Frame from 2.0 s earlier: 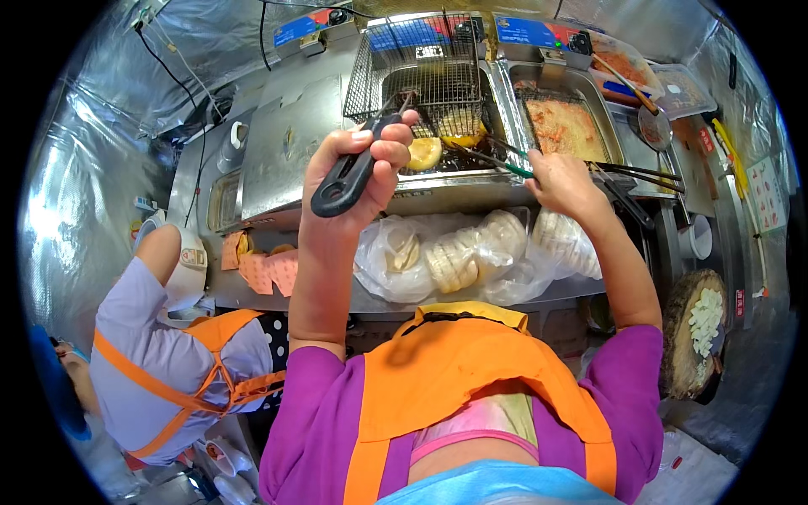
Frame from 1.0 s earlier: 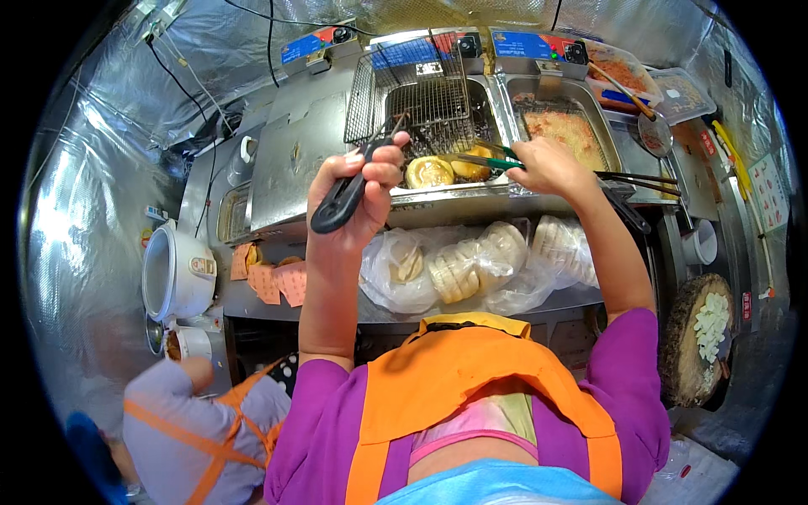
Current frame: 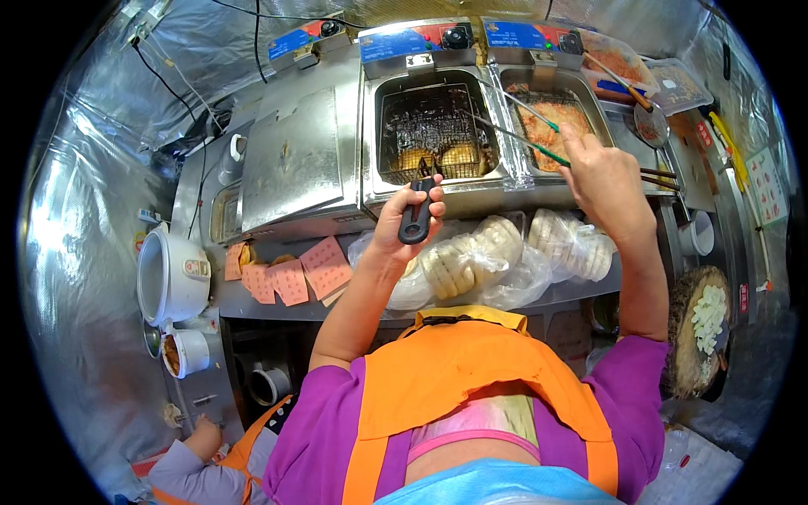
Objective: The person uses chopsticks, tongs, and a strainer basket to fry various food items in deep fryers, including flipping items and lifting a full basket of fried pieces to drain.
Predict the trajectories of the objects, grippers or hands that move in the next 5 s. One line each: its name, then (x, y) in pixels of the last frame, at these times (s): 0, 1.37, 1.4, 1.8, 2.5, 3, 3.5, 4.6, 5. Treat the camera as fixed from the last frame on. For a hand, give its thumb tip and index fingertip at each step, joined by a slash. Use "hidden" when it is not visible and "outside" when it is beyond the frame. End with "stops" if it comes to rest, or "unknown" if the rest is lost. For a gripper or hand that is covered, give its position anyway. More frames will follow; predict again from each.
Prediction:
green-handled metal tongs: (523, 125) (457, 162) stops
pair of long dark chopsticks: (649, 175) (649, 175) (649, 175) (647, 159) (627, 129) (614, 120) (616, 115) (615, 139) (622, 141)
left hand: (419, 193)/(440, 177) (396, 286)/(419, 291) (400, 300)/(421, 305) (409, 332)/(417, 332) (396, 369)/(399, 369) (420, 371)/(422, 370) (433, 363)/(435, 361) (428, 359)/(430, 359) (429, 366)/(431, 366)
right hand: (572, 168)/(571, 133) (563, 312)/(556, 309) (572, 314)/(565, 307) (615, 151)/(613, 152) (614, 120)/(609, 123) (590, 124)/(587, 118) (584, 116)/(580, 113) (586, 139)/(583, 137) (598, 137)/(595, 137)

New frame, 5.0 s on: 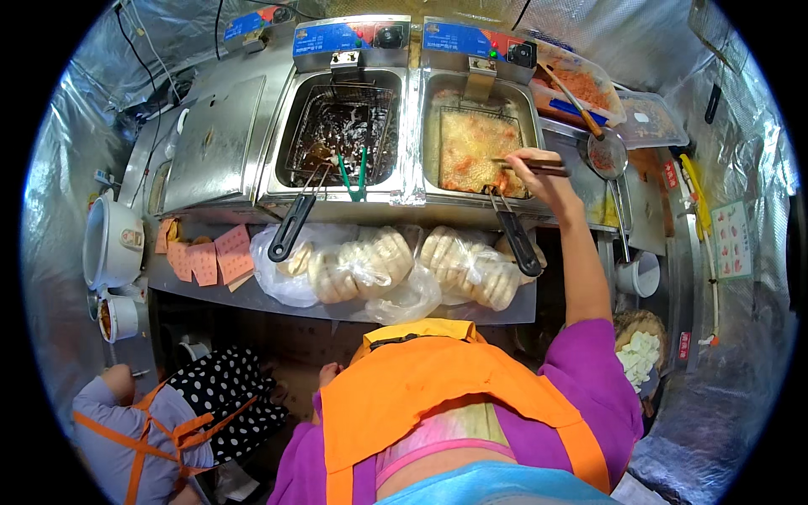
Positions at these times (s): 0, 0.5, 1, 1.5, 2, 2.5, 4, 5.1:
pair of long dark chopsticks: (530, 165) (526, 144) (539, 158) (538, 160) (504, 146) (543, 152) (561, 163) (532, 165)
right hand: (516, 158)/(515, 157) (513, 135)/(512, 134) (524, 150)/(523, 152) (521, 151)/(518, 154) (484, 143)/(485, 139) (527, 144)/(524, 150) (542, 152)/(543, 160) (519, 156)/(516, 160)

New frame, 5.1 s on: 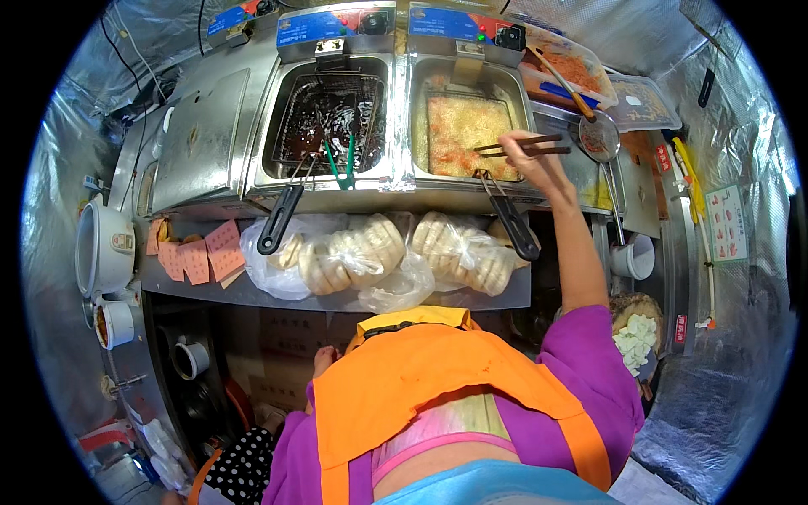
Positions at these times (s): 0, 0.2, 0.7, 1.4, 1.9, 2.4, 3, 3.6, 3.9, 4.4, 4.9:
pair of long dark chopsticks: (523, 148) (553, 141) (529, 137) (505, 134) (527, 117) (547, 112) (551, 135) (504, 136) (520, 133) (518, 127) (528, 131)
right hand: (509, 139)/(506, 143) (542, 124)/(539, 137) (514, 128)/(511, 131) (483, 128)/(482, 125) (506, 111)/(501, 115) (532, 106)/(531, 112) (545, 116)/(537, 123) (486, 129)/(486, 136) (496, 124)/(495, 126) (500, 120)/(499, 123) (511, 126)/(509, 128)

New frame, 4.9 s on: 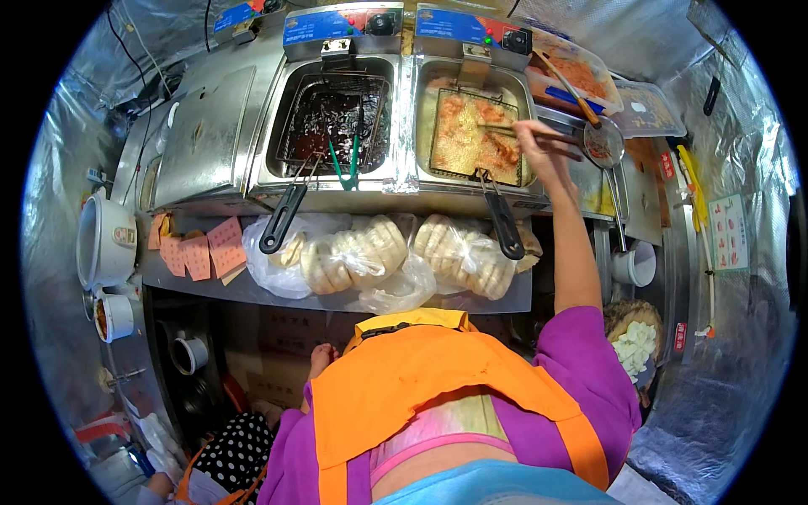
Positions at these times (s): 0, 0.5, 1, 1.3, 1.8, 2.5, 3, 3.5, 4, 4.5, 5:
pair of long dark chopsticks: (533, 135) (533, 129) (509, 115) (548, 119) (504, 135) (510, 146) (537, 131) (521, 134) (510, 113) (504, 147) (531, 121)
right hand: (516, 130)/(514, 132) (518, 118)/(514, 119) (495, 108)/(491, 111) (537, 107)/(532, 113) (482, 131)/(483, 131) (491, 142)/(493, 144) (518, 123)/(514, 125) (503, 126)/(504, 130) (490, 110)/(491, 113) (484, 141)/(486, 139) (512, 112)/(512, 119)

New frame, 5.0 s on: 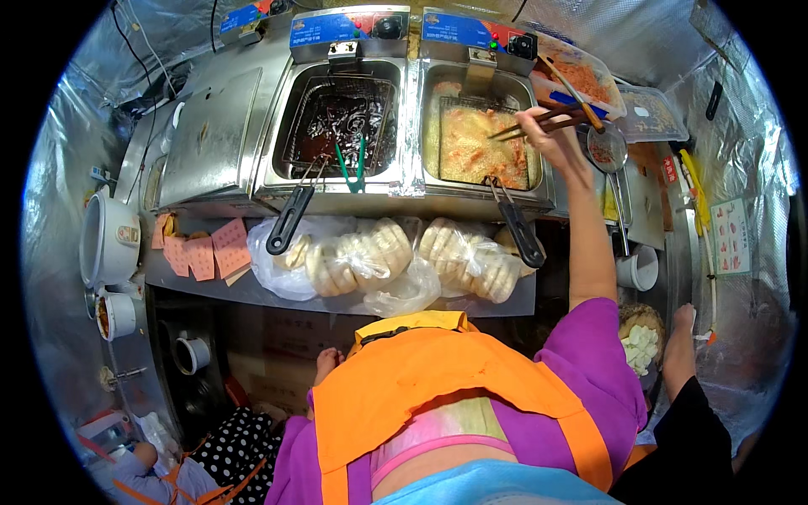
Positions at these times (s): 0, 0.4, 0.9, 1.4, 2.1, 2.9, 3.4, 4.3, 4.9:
pair of long dark chopsticks: (538, 125) (556, 129) (525, 159) (550, 141) (562, 149) (557, 140) (532, 150) (516, 144) (546, 138)
right hand: (519, 116)/(519, 123) (542, 116)/(540, 124) (509, 153)/(507, 156) (535, 127)/(532, 136) (543, 141)/(543, 140) (529, 131)/(525, 138) (521, 135)/(517, 139) (497, 139)/(496, 140) (527, 127)/(525, 129)

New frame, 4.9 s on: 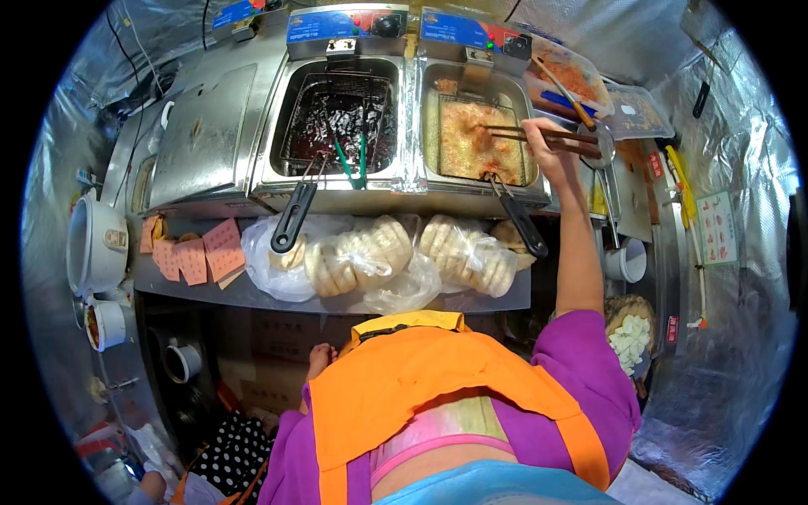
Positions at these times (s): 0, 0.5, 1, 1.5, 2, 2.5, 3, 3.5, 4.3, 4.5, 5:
pair of long dark chopsticks: (544, 136) (522, 142) (562, 140) (531, 148) (550, 127) (518, 148) (538, 139) (512, 111) (550, 121) (547, 139) (551, 140)
right hand: (526, 126)/(524, 128) (505, 132)/(505, 135) (554, 122)/(550, 131) (515, 143)/(513, 143) (539, 112)/(536, 122) (501, 142)/(500, 148) (527, 126)/(523, 131) (499, 101)/(497, 105) (538, 111)/(538, 120) (534, 131)/(532, 142) (545, 125)/(538, 127)

